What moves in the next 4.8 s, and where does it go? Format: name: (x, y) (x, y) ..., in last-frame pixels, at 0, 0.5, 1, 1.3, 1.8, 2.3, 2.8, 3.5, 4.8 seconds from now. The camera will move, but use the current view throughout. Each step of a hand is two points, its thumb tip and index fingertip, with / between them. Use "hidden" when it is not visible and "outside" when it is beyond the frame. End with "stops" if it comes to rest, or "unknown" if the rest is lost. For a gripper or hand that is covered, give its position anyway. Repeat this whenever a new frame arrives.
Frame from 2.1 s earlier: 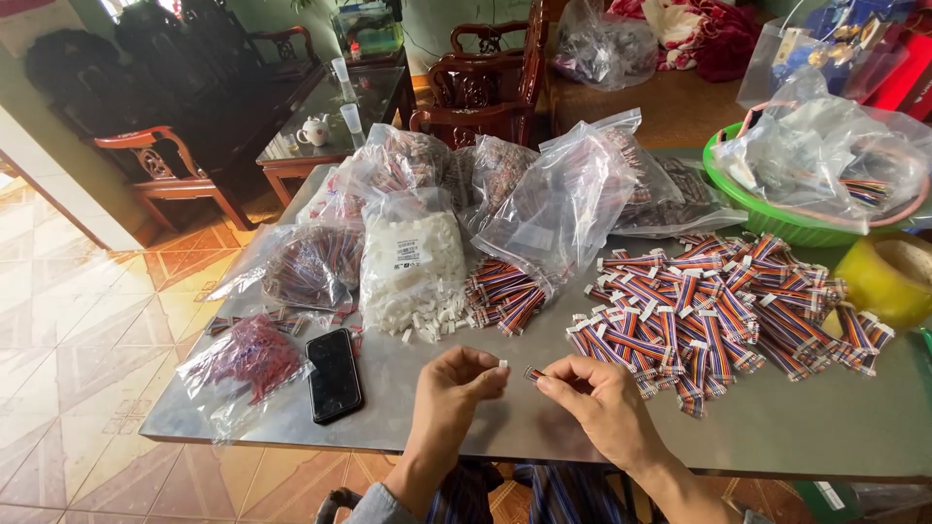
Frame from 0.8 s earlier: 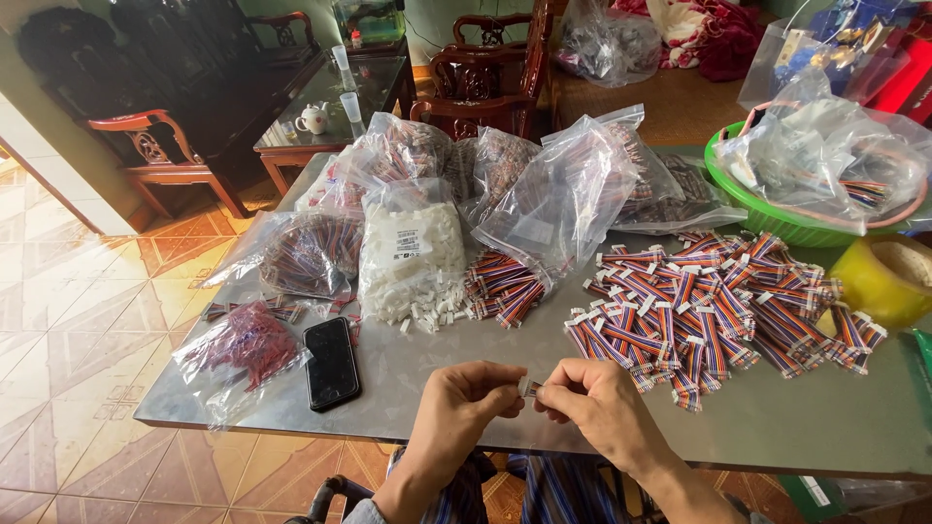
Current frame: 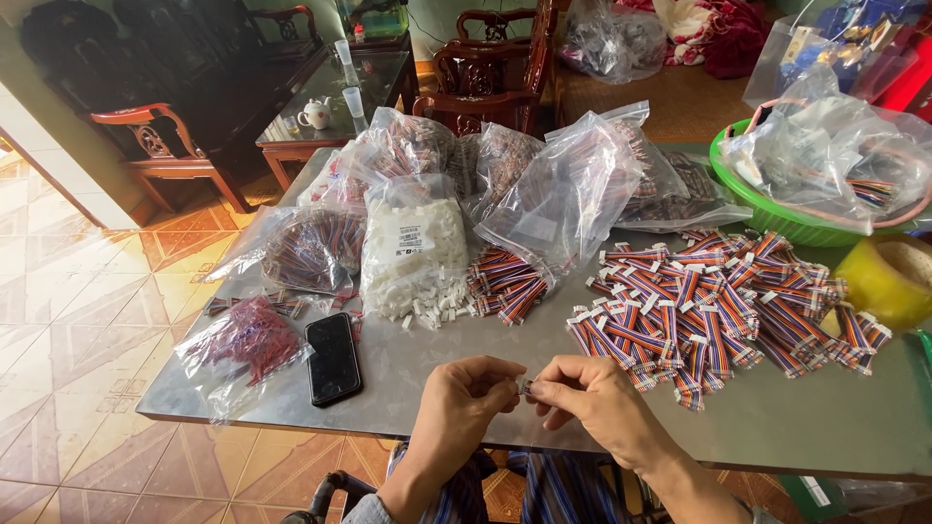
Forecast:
striped ribbon cable: (536, 389) (550, 388) (537, 384) (537, 384) (525, 381) (529, 384) (532, 378) (598, 342) hidden
small white plastic connector: (523, 386) (522, 382) (524, 379) (521, 382) (519, 375) hidden hidden (578, 328) hidden
left hand: (515, 385)/(525, 375) (516, 383)/(528, 373) (519, 381)/(527, 372) (514, 386)/(528, 375) (516, 369)/(521, 385) (514, 367)/(516, 392) (521, 363)/(522, 388) (516, 316)/(505, 305) (530, 406)/(526, 410)
right hand: (531, 388)/(532, 405) (531, 397)/(544, 409) (531, 388)/(540, 401) (530, 388)/(528, 394) (523, 386)/(515, 397) (519, 391)/(517, 400) (524, 382)/(518, 394) (584, 350)/(596, 354) (524, 379)/(525, 378)

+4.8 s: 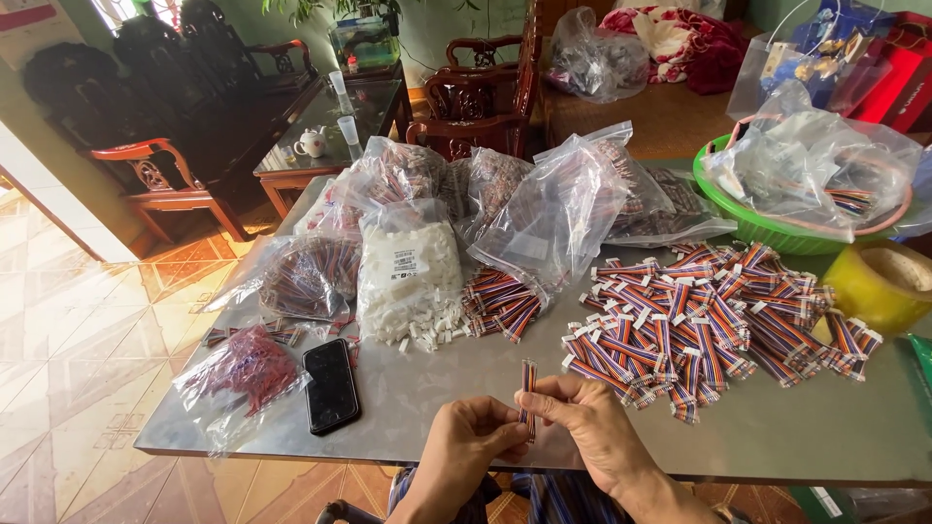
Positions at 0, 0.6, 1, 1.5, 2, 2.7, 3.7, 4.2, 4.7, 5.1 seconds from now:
striped ribbon cable: (529, 399) (519, 392) (523, 395) (530, 411) (516, 431) (544, 444) (514, 399) (529, 391) (533, 393) (538, 396)
small white plastic connector: hidden hidden hidden hidden hidden hidden hidden hidden (491, 381) (514, 391)
left hand: (527, 426)/(524, 430) (520, 423)/(517, 429) (523, 427)/(523, 429) (531, 439)/(522, 447) (523, 402)/(512, 410) (531, 405)/(530, 405) (509, 387)/(500, 409) (409, 340)/(405, 344) (493, 388)/(495, 384) (506, 386)/(516, 379)
right hand: (520, 399)/(521, 398) (511, 414)/(513, 418) (511, 413)/(511, 407) (522, 402)/(520, 402) (505, 419)/(500, 421) (516, 423)/(526, 437) (506, 403)/(507, 419) (526, 396)/(531, 412) (529, 399)/(521, 401) (531, 402)/(524, 405)

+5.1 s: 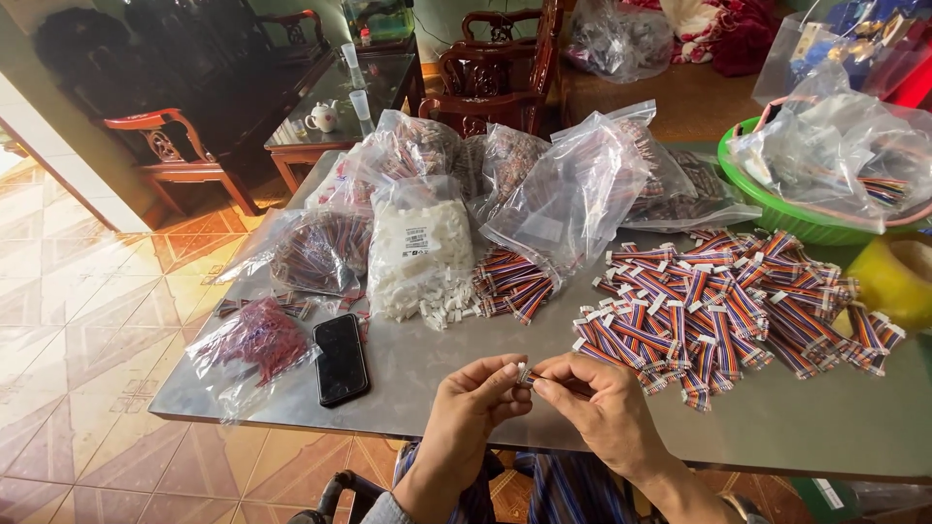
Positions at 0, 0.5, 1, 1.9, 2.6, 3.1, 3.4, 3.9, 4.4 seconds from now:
striped ribbon cable: (548, 378) (545, 380) (543, 385) (540, 387) (538, 388) (534, 382) (533, 383) (536, 385) (565, 368)
small white plastic connector: (523, 373) (526, 379) (530, 382) (526, 386) (527, 383) (521, 377) (525, 377) (536, 367) (546, 357)
left hand: (515, 368)/(525, 361) (521, 372)/(531, 368) (525, 387)/(531, 372) (522, 390)/(533, 380) (523, 384)/(529, 373) (516, 371)/(527, 380) (523, 377)/(527, 391) (518, 369)/(519, 392) (525, 359)/(523, 372)
right hand: (540, 384)/(533, 387) (541, 384)/(541, 401) (539, 383)/(544, 402) (529, 393)/(537, 400) (537, 388)/(541, 397) (530, 384)/(527, 396) (527, 387)/(525, 402) (521, 391)/(523, 403) (548, 368)/(548, 379)

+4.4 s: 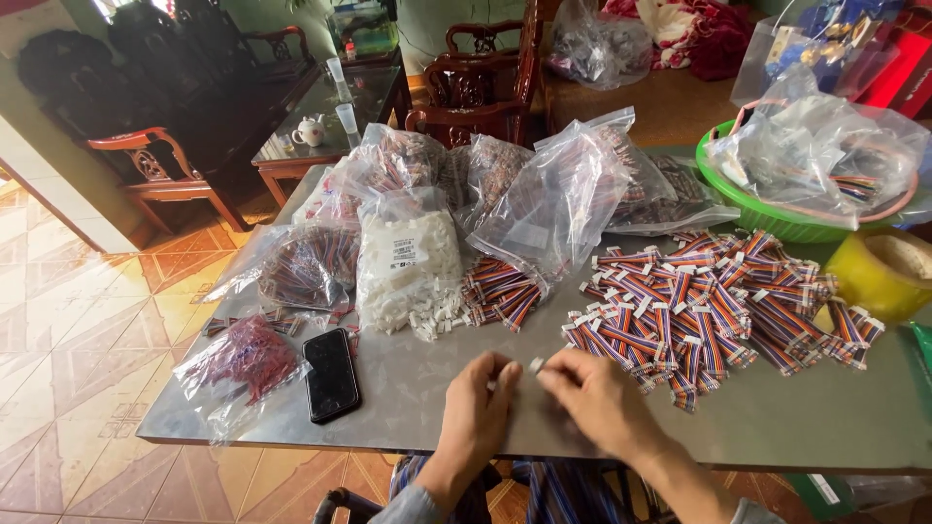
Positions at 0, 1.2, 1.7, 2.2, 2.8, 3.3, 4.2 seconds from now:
striped ribbon cable: hidden (525, 363) (528, 404) (527, 433) (547, 433) (515, 389) (534, 370)
left hand: (515, 368)/(514, 381) (526, 389)/(501, 371) (530, 432)/(505, 408) (520, 394)/(515, 399) (526, 392)/(524, 394) (510, 378)/(502, 388) (510, 377)/(513, 373)
right hand: (538, 376)/(539, 387) (518, 392)/(519, 386) (518, 389)/(517, 385) (505, 405)/(506, 417) (521, 408)/(529, 424) (513, 393)/(504, 394) (532, 373)/(525, 377)

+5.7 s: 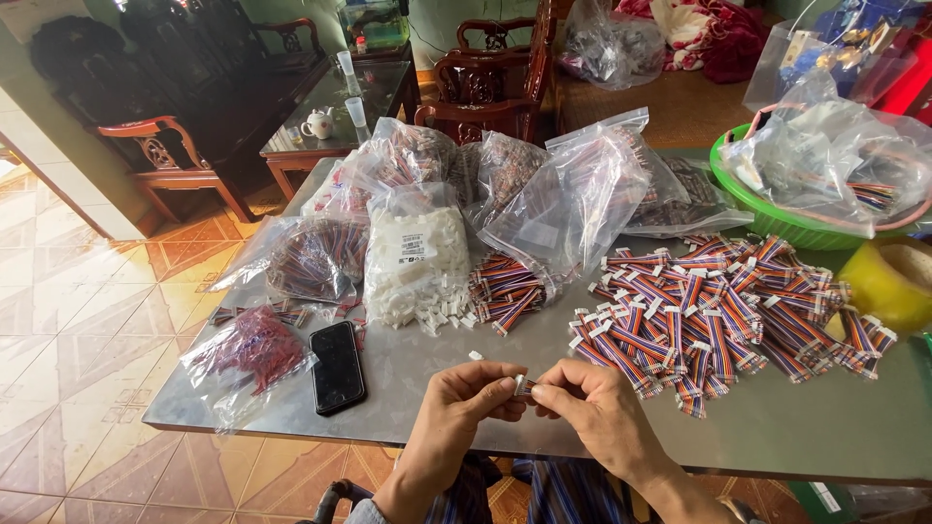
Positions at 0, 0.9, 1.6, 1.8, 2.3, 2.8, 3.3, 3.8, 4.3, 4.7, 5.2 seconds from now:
left hand: (514, 382)/(527, 375) (520, 395)/(528, 376) (520, 389)/(527, 380) (516, 392)/(529, 380) (523, 391)/(529, 380) (521, 391)/(530, 379) (517, 389)/(528, 377) (518, 391)/(528, 379) (516, 389)/(528, 376) (515, 388)/(525, 378) (513, 375)/(515, 395)
right hand: (536, 390)/(537, 412) (537, 390)/(546, 412) (540, 391)/(541, 406) (542, 389)/(548, 409) (535, 391)/(535, 403) (538, 389)/(537, 403) (533, 396)/(536, 411) (531, 397)/(537, 408) (532, 403)/(543, 416) (528, 402)/(539, 411) (519, 399)/(521, 408)

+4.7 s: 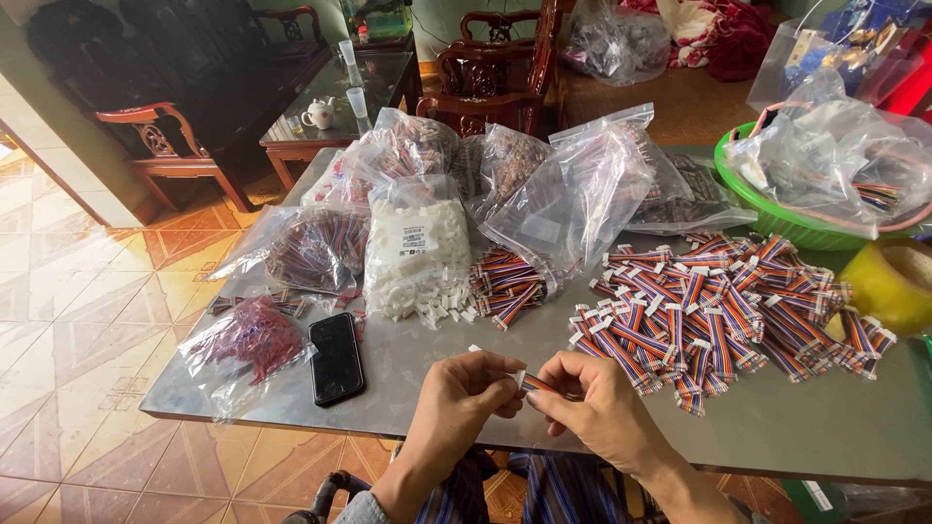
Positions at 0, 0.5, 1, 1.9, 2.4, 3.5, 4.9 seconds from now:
striped ribbon cable: (543, 386) (526, 386) (527, 384) (530, 384) (570, 357) hidden hidden
small white plastic connector: (520, 378) (514, 380) hidden hidden (552, 345) hidden hidden
striped ribbon cable: hidden hidden hidden hidden hidden (544, 357) (514, 397)
left hand: (514, 381)/(525, 371) (512, 367)/(515, 388) (516, 369)/(520, 391) (516, 371)/(511, 400) (523, 347)/(515, 361) (536, 392)/(515, 356) (510, 381)/(506, 391)
right hand: (528, 394)/(538, 404) (519, 391)/(521, 400) (521, 387)/(515, 396) (519, 388)/(522, 407) (556, 360)/(558, 375) (532, 377)/(534, 376) (511, 397)/(504, 402)

